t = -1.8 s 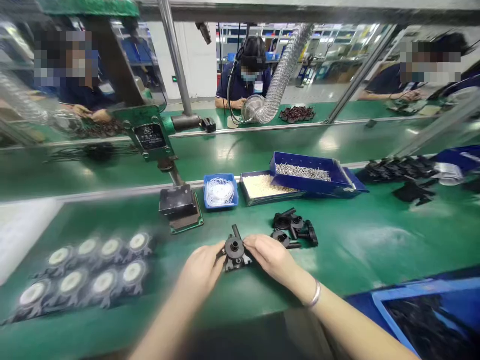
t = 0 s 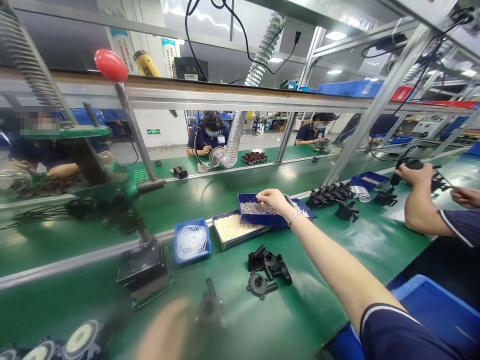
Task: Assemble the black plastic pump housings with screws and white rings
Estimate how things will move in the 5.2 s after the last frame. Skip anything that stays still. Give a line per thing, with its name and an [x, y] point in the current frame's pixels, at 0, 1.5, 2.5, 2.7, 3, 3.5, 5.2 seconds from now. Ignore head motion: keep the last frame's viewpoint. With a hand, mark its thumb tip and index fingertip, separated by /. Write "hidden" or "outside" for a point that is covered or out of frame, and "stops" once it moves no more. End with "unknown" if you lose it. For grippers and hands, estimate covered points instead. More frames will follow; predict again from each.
assembled black pump housing: [210, 310] [210, 310] [208, 311] [207, 312] [205, 313] [209, 310] [354, 212]
left hand: [182, 319]/[187, 304] [192, 301]/[193, 305] [192, 313]/[207, 290] [191, 324]/[207, 295] [191, 323]/[206, 293] [207, 341]/[206, 294] unknown
right hand: [254, 194]/[256, 198] [209, 295]/[213, 289] [216, 324]/[209, 327] [214, 332]/[205, 336] [215, 331]/[204, 331] [229, 339]/[210, 329] [342, 208]/[347, 205]

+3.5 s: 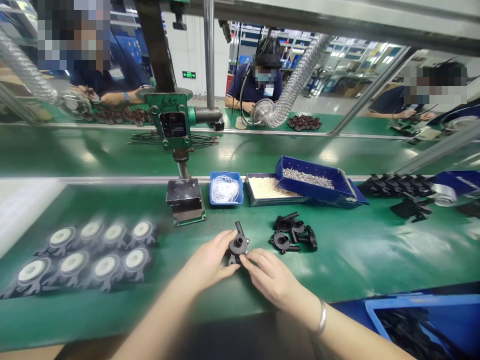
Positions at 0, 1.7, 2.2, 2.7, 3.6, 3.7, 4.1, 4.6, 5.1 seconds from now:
assembled black pump housing: [239, 246] [430, 211] [436, 205] stops
small white shaft pin: hidden hidden hidden hidden [378, 173] [381, 173] [344, 199] [285, 246] [261, 261]
right hand: [254, 270]/[240, 258] [413, 203]/[423, 202] [421, 210]/[440, 203] [347, 192]/[346, 192] [371, 172]/[366, 174] [377, 173]/[372, 179] [353, 205]/[342, 209] [295, 252]/[284, 255] [272, 267]/[267, 272]

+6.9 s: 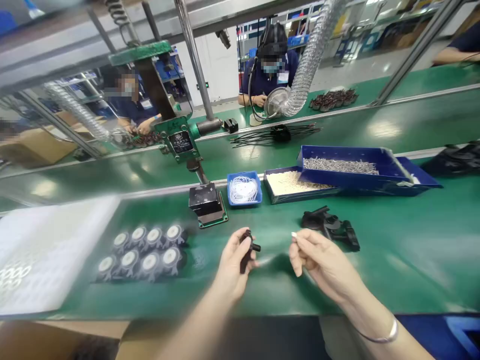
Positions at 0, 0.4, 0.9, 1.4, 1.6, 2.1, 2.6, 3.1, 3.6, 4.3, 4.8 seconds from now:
black pump cover with spout: [247, 250] [249, 249] [248, 251] [249, 252] [251, 250] [252, 253] [256, 255] [255, 234] [226, 229] [233, 242] [213, 221]
black pump base with white rotor: [170, 258] [170, 258] [170, 258] [170, 258] [170, 258] [170, 258] [171, 257] [220, 253] [227, 248] [222, 250] [209, 230]
small white shaft pin: [293, 235] [261, 255] [257, 256] [255, 255] [255, 254] [256, 269] [248, 269] [247, 245] hidden hidden hidden
left hand: [255, 243]/[250, 232] [263, 259]/[244, 230] [259, 261]/[244, 233] [255, 261]/[247, 238] [251, 260]/[253, 238] [251, 267]/[252, 240] [188, 273]/[179, 241] [220, 262]/[222, 237] [232, 260]/[219, 221] [235, 261]/[229, 234] [216, 236]/[207, 213]
right hand: [294, 242]/[292, 249] [269, 259]/[264, 264] [267, 266]/[260, 265] [266, 266]/[258, 261] [265, 266]/[260, 273] [260, 249]/[252, 243] [258, 247]/[248, 249] [253, 225]/[253, 229] [221, 225]/[229, 226] [223, 242]/[233, 240] [217, 176]/[221, 162]

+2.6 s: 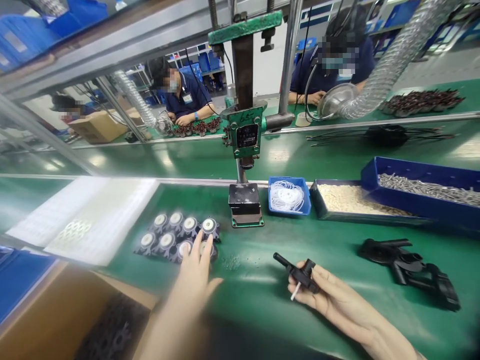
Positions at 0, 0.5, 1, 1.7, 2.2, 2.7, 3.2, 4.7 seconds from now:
black pump cover with spout: [300, 275] [301, 249] [266, 233] [267, 248] [254, 225] [246, 186] [248, 186] [299, 256]
black pump base with white rotor: [206, 251] [257, 261] [267, 257] [262, 258] [255, 236] [247, 194] [248, 196] [301, 266]
small white shaft pin: [295, 291] [294, 263] hidden hidden hidden hidden hidden hidden
left hand: [222, 272]/[218, 238] [257, 271]/[263, 244] [271, 272]/[259, 226] [275, 275]/[270, 243] [262, 244]/[253, 216] [258, 198]/[247, 178] [256, 200]/[246, 181] [296, 268]/[301, 252]
right hand: [311, 270]/[295, 266] [306, 241]/[302, 245] [268, 232]/[275, 235] [264, 251]/[277, 252] [288, 181]/[294, 165] unknown

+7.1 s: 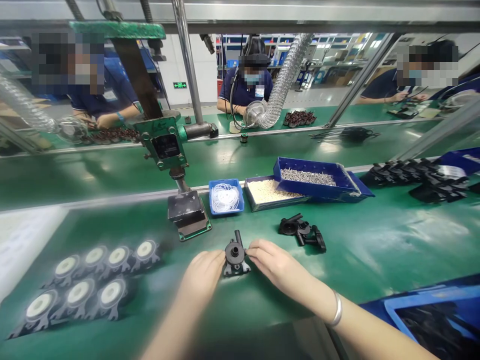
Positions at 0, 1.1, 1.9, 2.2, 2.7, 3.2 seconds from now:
black pump cover with spout: [235, 251] [241, 249] [244, 258] [244, 258] [236, 254] [236, 256]
black pump base with white rotor: [235, 266] [242, 262] [249, 274] [249, 274] [240, 270] [238, 273]
left hand: [219, 262]/[227, 256] [237, 260]/[239, 241] [243, 251]/[248, 232] [233, 245]/[241, 236] [232, 241]/[235, 242] [225, 263]/[236, 246]
right hand: [254, 259]/[244, 254] [295, 174]/[297, 174] [265, 222]/[270, 230] [246, 236]/[248, 240] [254, 244]/[256, 244] [246, 268]/[240, 269]

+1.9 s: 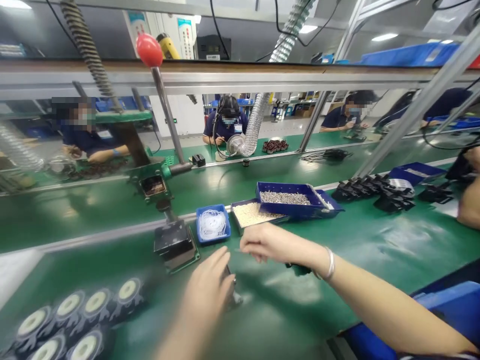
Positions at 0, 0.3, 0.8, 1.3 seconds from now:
black pump base with white rotor: [233, 298] [233, 298] [226, 301] [222, 303]
left hand: [226, 277]/[229, 257] [216, 273]/[224, 262] [218, 269]/[221, 270] [211, 295]/[222, 275]
right hand: [243, 245]/[249, 253] [227, 261]/[229, 266] [236, 270]/[239, 270] [231, 297]/[225, 298]

